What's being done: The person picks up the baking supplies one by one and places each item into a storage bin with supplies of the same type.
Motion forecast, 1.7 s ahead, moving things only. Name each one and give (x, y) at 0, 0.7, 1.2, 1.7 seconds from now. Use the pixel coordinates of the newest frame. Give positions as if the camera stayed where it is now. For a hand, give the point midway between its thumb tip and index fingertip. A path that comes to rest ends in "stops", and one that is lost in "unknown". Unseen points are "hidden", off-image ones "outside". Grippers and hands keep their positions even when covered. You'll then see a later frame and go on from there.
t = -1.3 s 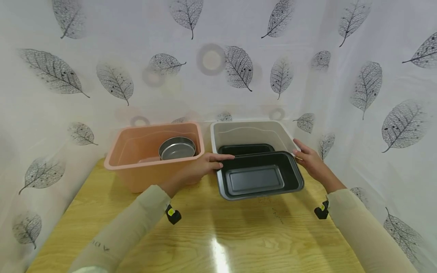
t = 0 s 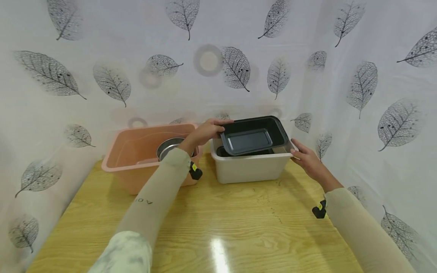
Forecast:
dark rectangular loaf pan: (253, 136) (250, 144) (248, 145) (245, 150)

